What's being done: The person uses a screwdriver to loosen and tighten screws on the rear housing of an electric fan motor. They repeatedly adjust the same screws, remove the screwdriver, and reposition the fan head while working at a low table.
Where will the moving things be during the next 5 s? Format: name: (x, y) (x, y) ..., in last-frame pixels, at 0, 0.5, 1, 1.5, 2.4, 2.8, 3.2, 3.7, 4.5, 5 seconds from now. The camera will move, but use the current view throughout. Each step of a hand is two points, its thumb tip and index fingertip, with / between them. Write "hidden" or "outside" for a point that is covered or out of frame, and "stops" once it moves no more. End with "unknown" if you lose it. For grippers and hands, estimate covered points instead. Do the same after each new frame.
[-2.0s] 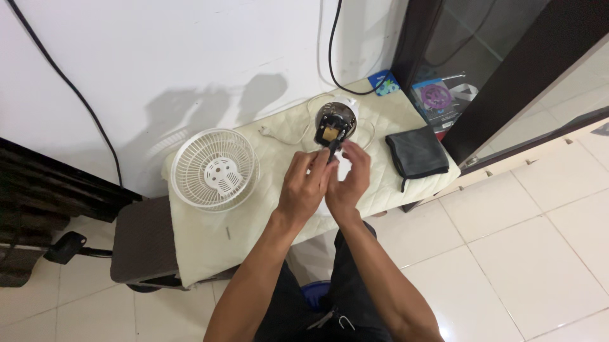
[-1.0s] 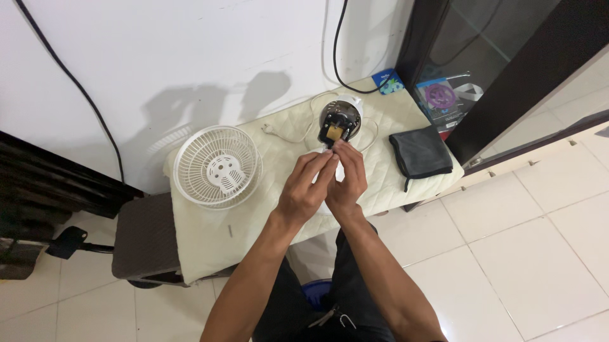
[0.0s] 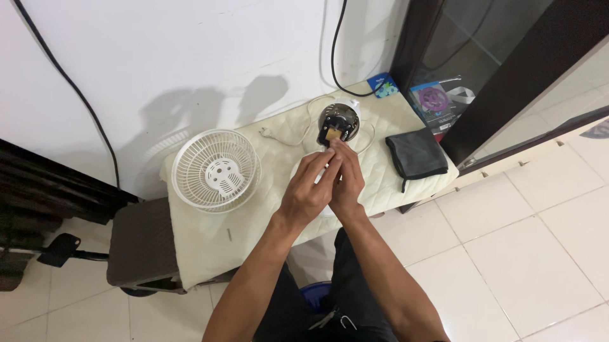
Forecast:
right hand: (328, 157)/(333, 146) (334, 160)/(344, 146) (348, 149)/(332, 138) (351, 149)/(336, 145) (350, 150)/(336, 150) (355, 148)/(338, 149) (355, 146)/(336, 149) (350, 150)/(335, 148) (350, 144)/(335, 146) (348, 150)/(334, 147)

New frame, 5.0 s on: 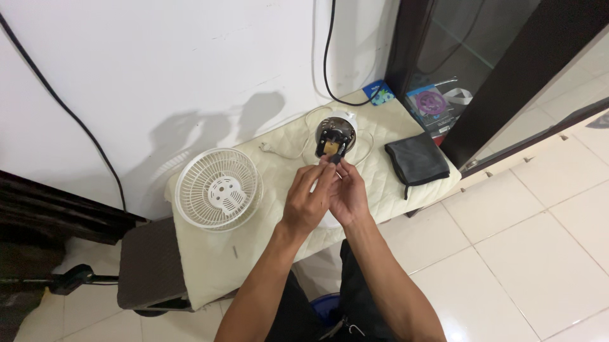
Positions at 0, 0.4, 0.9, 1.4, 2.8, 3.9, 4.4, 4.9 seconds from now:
left hand: (330, 175)/(331, 162) (330, 175)/(331, 162) (331, 176)/(330, 163) (334, 177)/(328, 163) (333, 162)/(332, 153) stops
right hand: (344, 162)/(329, 160) (345, 160)/(330, 161) (342, 161)/(328, 159) (338, 174)/(349, 157) (321, 175)/(327, 169) (325, 176)/(322, 170) stops

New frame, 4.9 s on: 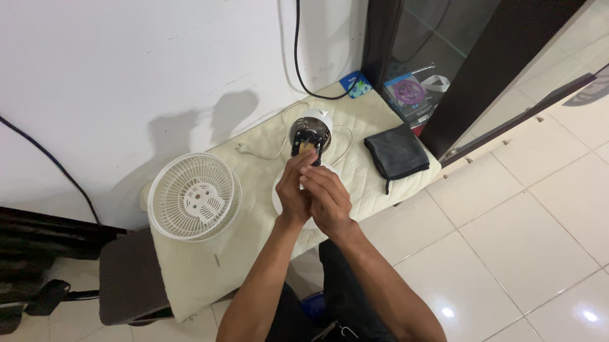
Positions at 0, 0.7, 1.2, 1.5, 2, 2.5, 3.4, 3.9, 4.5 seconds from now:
black-handled screwdriver: (318, 160) (315, 169) (316, 161) (309, 172) (314, 173) (314, 171) (280, 188) (269, 213) (264, 217)
left hand: (317, 169)/(313, 157) (320, 169)/(316, 160) (318, 169)/(313, 160) (321, 167)/(310, 161) (324, 174)/(312, 165) (319, 191)/(309, 180) (265, 191)/(252, 184) (268, 209)/(257, 198) (267, 208)/(256, 198)
right hand: (309, 182)/(304, 177) (306, 183)/(308, 180) (306, 181)/(301, 179) (334, 172)/(335, 162) (329, 161)/(312, 163) (326, 163)/(309, 162) (308, 184)/(304, 179) (279, 235)/(279, 228) (288, 222)/(290, 219)

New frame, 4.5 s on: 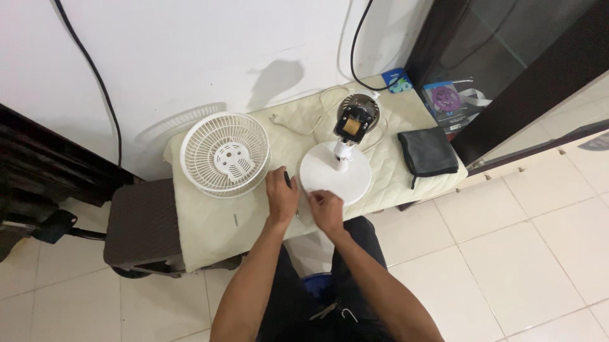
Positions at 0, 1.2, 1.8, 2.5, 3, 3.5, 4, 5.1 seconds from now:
long metal screw: hidden hidden (367, 133) (309, 185) (267, 203) (234, 217) (235, 220) (239, 219)
left hand: (295, 177)/(287, 166) (368, 132)/(367, 125) (364, 139)/(362, 130) (310, 184)/(310, 176) (251, 211)/(251, 205) (234, 216)/(232, 211) (234, 216)/(233, 212) (327, 183)/(321, 184)
right hand: (311, 196)/(313, 193) (371, 139)/(368, 129) (365, 142)/(365, 135) (314, 191)/(315, 186) (262, 216)/(265, 214) (248, 218)/(252, 216) (243, 216)/(249, 217) (348, 177)/(347, 176)

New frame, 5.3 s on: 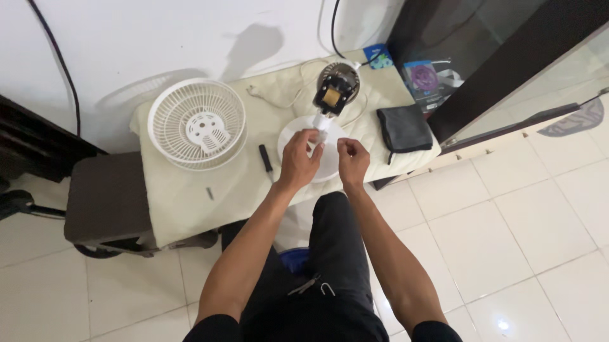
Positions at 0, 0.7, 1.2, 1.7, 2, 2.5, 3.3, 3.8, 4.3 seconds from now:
black-handled screwdriver: (267, 164) (277, 176) (285, 171) (296, 128) (300, 98) (313, 92) (326, 88) stops
left hand: (322, 145)/(317, 134) (271, 157)/(276, 149) (267, 167)/(278, 163) (279, 137)/(282, 136) (285, 112)/(286, 104) (308, 104)/(306, 91) (319, 98)/(316, 89) (310, 101)/(316, 84) (313, 98)/(318, 84)
right hand: (341, 141)/(341, 141) (297, 159)/(300, 158) (309, 147)/(311, 147) (335, 100)/(361, 79) (326, 95)/(335, 69) (329, 91)/(335, 70) stops

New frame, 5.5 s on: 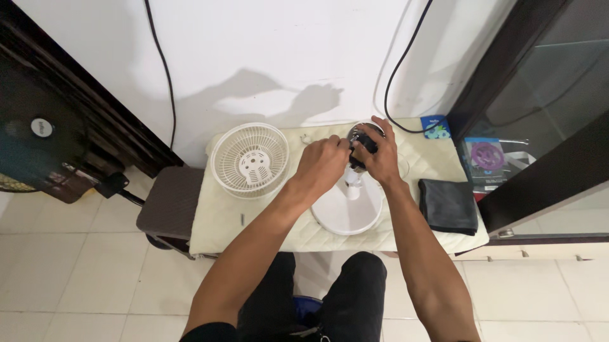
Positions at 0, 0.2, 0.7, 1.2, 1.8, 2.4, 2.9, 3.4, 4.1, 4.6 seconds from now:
black-handled screwdriver: (348, 146) (348, 142) (341, 133) (343, 133) (344, 134) (346, 133) (346, 135) (341, 134) (345, 139) (341, 134)
left hand: (347, 152)/(342, 150) (347, 148)/(340, 149) (343, 138)/(334, 139) (346, 137)/(335, 143) (343, 144)/(334, 135) (349, 132)/(337, 139) (347, 142)/(340, 134) (344, 138)/(336, 136) (347, 139)/(337, 135) (342, 141)/(335, 129)
right hand: (356, 145)/(360, 128) (352, 143)/(355, 124) (346, 133)/(346, 117) (350, 135)/(350, 119) (350, 135)/(352, 118) (353, 137)/(356, 120) (357, 140)/(362, 122) (360, 141)/(366, 124) (366, 149)/(372, 132) (363, 151)/(380, 138)

